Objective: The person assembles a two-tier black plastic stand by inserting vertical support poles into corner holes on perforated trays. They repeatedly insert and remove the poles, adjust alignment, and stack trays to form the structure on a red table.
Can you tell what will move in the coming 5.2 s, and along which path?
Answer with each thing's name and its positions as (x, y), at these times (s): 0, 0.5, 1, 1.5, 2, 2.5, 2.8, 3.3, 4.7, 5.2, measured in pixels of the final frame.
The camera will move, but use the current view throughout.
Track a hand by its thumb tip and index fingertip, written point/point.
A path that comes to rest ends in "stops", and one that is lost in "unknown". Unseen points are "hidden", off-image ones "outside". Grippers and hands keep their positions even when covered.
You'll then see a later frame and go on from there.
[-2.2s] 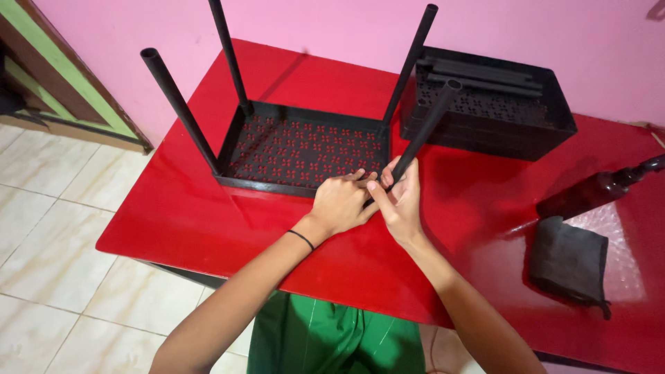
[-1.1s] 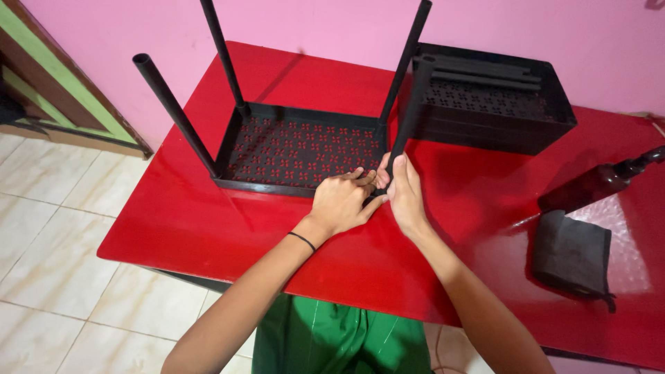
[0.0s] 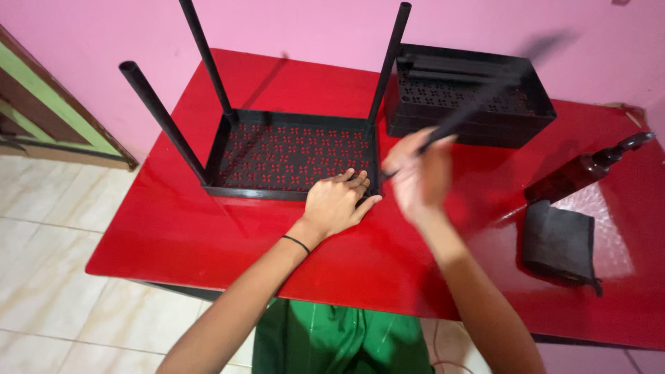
black perforated tray: (293, 157) (295, 154) (299, 159) (304, 152) (312, 157) (311, 162) (317, 154) stops
black plastic pole: (473, 107) (415, 105) (435, 136) (379, 180) (350, 205) (346, 218) (390, 213) (472, 146) (480, 109) (471, 96)
black plastic pole: (388, 63) (388, 63) (404, 103) (405, 119) (409, 137) (386, 157) (394, 158) stops
left hand: (377, 199)/(362, 180) (375, 205)/(359, 189) (355, 218)/(346, 201) (333, 222)/(332, 208) (323, 233)/(329, 218) (307, 233)/(303, 197) (376, 262)/(364, 237) (449, 193)/(452, 166) (480, 123)/(453, 86) (457, 214)/(461, 184)
right hand: (441, 138)/(412, 149) (418, 136)/(397, 147) (438, 162)/(418, 172) (400, 196)/(393, 184) (382, 217)/(370, 198) (379, 225)/(369, 210) (422, 213)/(418, 203) (512, 151)/(510, 138) (493, 115)/(505, 101) (478, 133)/(481, 121)

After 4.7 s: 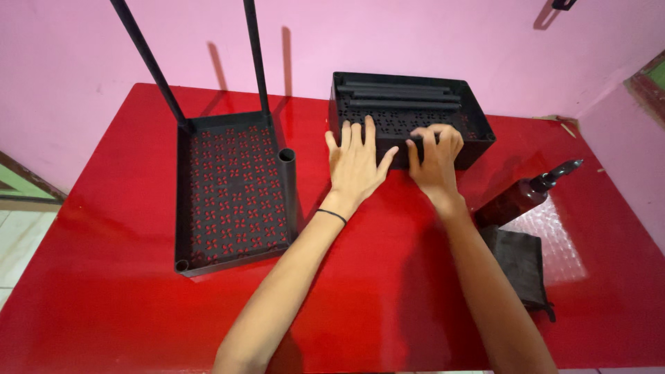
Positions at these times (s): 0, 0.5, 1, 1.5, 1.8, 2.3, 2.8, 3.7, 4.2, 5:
black plastic pole: (403, 137) (392, 128) stops
black plastic pole: (290, 197) (290, 197) (280, 190) (281, 194) (281, 192) (286, 185) (275, 189) (287, 187) (282, 183) (279, 187)
left hand: (396, 150)/(368, 118) (380, 239)/(381, 209) (284, 254)/(258, 209) (292, 253)/(276, 192) (292, 254)/(276, 197) (290, 254)/(277, 198) (288, 249)/(276, 197) (288, 252)/(277, 197) (285, 246)/(278, 194) (289, 250)/(279, 195)
right hand: (408, 143)/(416, 130) (392, 160)/(393, 149) (280, 211)/(276, 200) (283, 214)/(281, 211) (275, 214)/(284, 215) (269, 209)/(292, 222) (269, 222)/(284, 203) (266, 209)/(290, 218) (259, 210)/(284, 214) (272, 212)/(278, 205)

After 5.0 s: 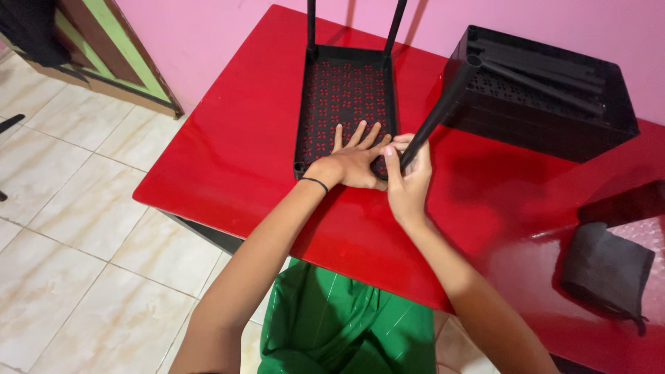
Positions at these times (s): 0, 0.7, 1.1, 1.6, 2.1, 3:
right hand: (390, 150)/(398, 144) (386, 140)/(406, 163) (398, 152)/(405, 141) (390, 142)/(408, 163) (399, 151)/(403, 155) (401, 173)/(408, 146)

